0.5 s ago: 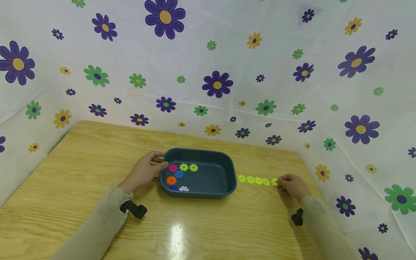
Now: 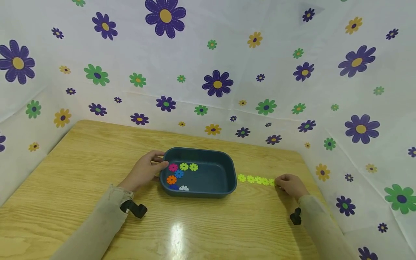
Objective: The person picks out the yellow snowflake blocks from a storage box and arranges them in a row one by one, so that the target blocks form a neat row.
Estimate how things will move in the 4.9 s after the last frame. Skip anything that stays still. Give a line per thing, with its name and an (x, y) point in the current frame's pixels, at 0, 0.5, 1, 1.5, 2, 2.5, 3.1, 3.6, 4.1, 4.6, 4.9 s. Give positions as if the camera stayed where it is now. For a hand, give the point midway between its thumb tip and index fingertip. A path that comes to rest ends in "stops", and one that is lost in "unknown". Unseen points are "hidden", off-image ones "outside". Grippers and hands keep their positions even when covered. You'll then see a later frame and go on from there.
yellow snowflake block: (194, 167) (194, 167) (194, 167) (194, 167) (191, 171) (189, 173) (190, 175) (189, 175) (213, 167) (270, 173) (281, 180)
right hand: (274, 180) (260, 164) (215, 155) (198, 166) (194, 170) (191, 172) (193, 174) (192, 172) (217, 163) (270, 168) (282, 176)

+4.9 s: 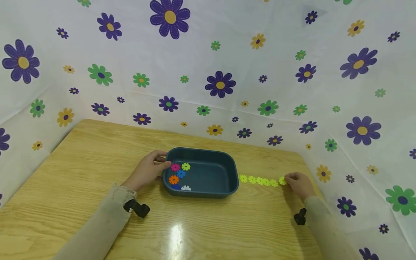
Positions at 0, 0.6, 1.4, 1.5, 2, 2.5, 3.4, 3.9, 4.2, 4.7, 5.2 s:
yellow snowflake block: (186, 167) (186, 167) (186, 167) (186, 167) (186, 167) (186, 167) (186, 169) (187, 171) (192, 170) (222, 164) (277, 174)
right hand: (283, 176) (283, 180) (273, 166) (265, 162) (214, 160) (197, 164) (189, 167) (191, 169) (196, 167) (225, 161) (273, 170)

